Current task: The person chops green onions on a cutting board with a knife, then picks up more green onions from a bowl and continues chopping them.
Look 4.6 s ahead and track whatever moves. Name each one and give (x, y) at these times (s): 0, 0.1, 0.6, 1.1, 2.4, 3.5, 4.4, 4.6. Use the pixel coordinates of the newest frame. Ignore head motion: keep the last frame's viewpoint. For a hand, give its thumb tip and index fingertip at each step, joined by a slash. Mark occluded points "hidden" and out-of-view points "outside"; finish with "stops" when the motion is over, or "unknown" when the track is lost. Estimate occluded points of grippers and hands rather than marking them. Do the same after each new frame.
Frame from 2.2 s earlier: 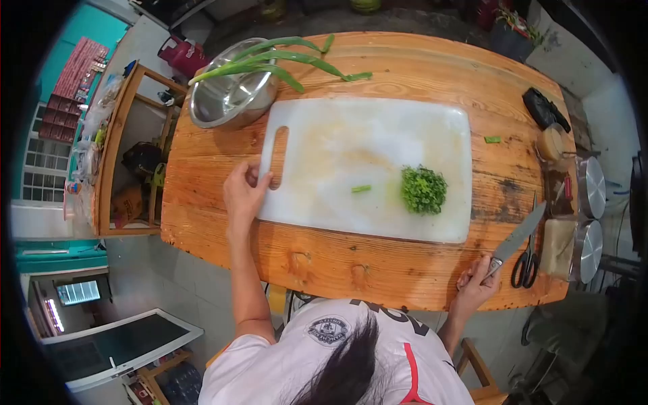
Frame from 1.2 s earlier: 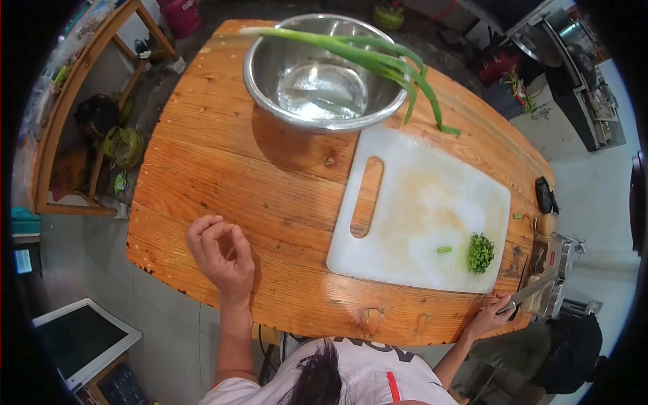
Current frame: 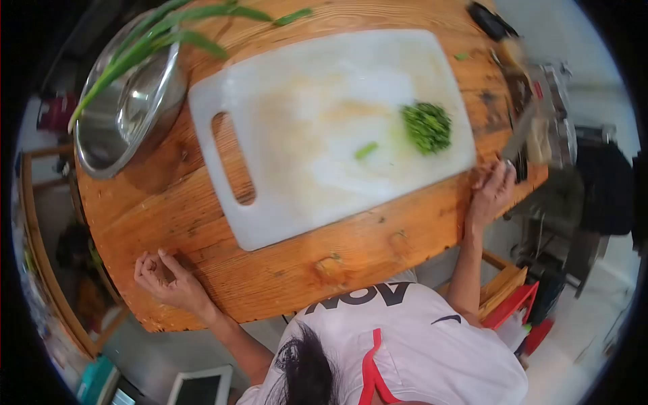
steel kitchen knife: (513, 145) (509, 142) (446, 186) (442, 180) (441, 179) (437, 169) (437, 172) (432, 161)
short green onion piece: (366, 151) (366, 151) (365, 145) (384, 134) (389, 130) stops
left hand: (158, 251)/(158, 256) (163, 245)/(161, 251) (376, 150)/(382, 140) (390, 138)/(394, 132) (395, 138)/(398, 132) stops
right hand: (501, 163)/(494, 155) (500, 160)/(497, 146) (450, 218)/(460, 186) (446, 215)/(453, 184) (443, 216)/(451, 185) (440, 203)/(445, 173) (441, 205)/(442, 176) (435, 194)/(437, 165)

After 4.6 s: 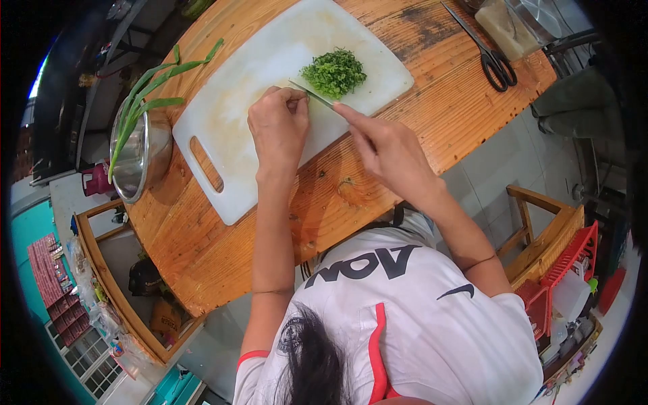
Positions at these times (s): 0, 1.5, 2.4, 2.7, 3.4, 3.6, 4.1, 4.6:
steel kitchen knife: (331, 105) (333, 109) (329, 102) (323, 103) (320, 101) (329, 105) (327, 104) (312, 101)
right hand: (355, 135)/(340, 107) (358, 140)/(342, 111) (352, 133)/(337, 100) (344, 133)/(329, 103) (344, 130)/(328, 102) (352, 134)/(337, 104) (349, 132)/(334, 102) (335, 132)/(320, 103)

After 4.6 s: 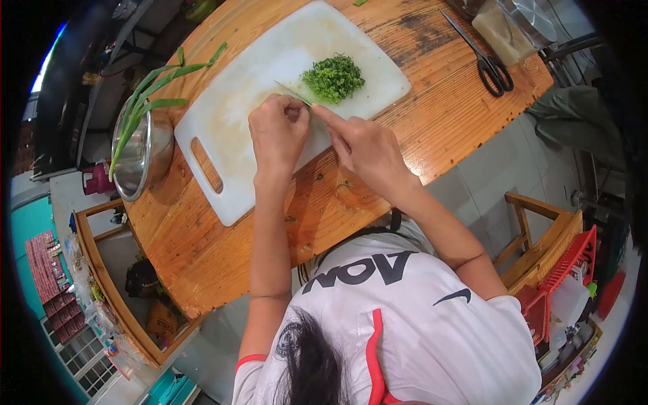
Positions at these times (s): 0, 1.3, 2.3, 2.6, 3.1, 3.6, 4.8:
steel kitchen knife: (311, 105) (323, 104) (333, 111) (330, 109) (337, 107) (319, 103) (327, 105)
left hand: (302, 107)/(298, 105) (279, 117)/(277, 115) (305, 103)/(303, 101) (305, 103)/(303, 101) (306, 102)/(303, 101) (304, 102)/(302, 101) (309, 104)/(306, 100)
right hand: (333, 136)/(318, 107) (342, 131)/(331, 104) (355, 142)/(342, 113) (352, 140)/(338, 110) (359, 136)/(344, 107) (339, 132)/(326, 104) (349, 132)/(335, 107)

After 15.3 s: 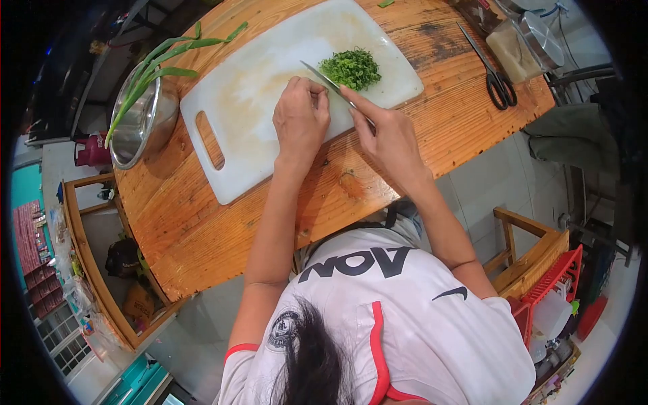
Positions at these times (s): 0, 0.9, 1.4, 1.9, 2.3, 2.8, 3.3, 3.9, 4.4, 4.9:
steel kitchen knife: (339, 90) (346, 95) (339, 93) (336, 91) (345, 96) (334, 92) (343, 108) (371, 91) (388, 90) (416, 94)
left hand: (322, 94)/(318, 93) (323, 94)/(319, 93) (323, 94)/(319, 93) (323, 94)/(319, 93) (324, 93)/(319, 93) (323, 93)/(319, 94) (284, 80)/(284, 78) (293, 103)/(316, 68) (319, 96)/(361, 63) (327, 79)/(337, 69)
right hand: (354, 114)/(345, 90) (359, 114)/(352, 93) (354, 114)/(346, 93) (351, 108)/(343, 90) (361, 113)/(354, 96) (348, 110)/(341, 92) (359, 122)/(364, 98) (383, 115)/(397, 86) (399, 113)/(413, 82) (436, 100)/(421, 103)

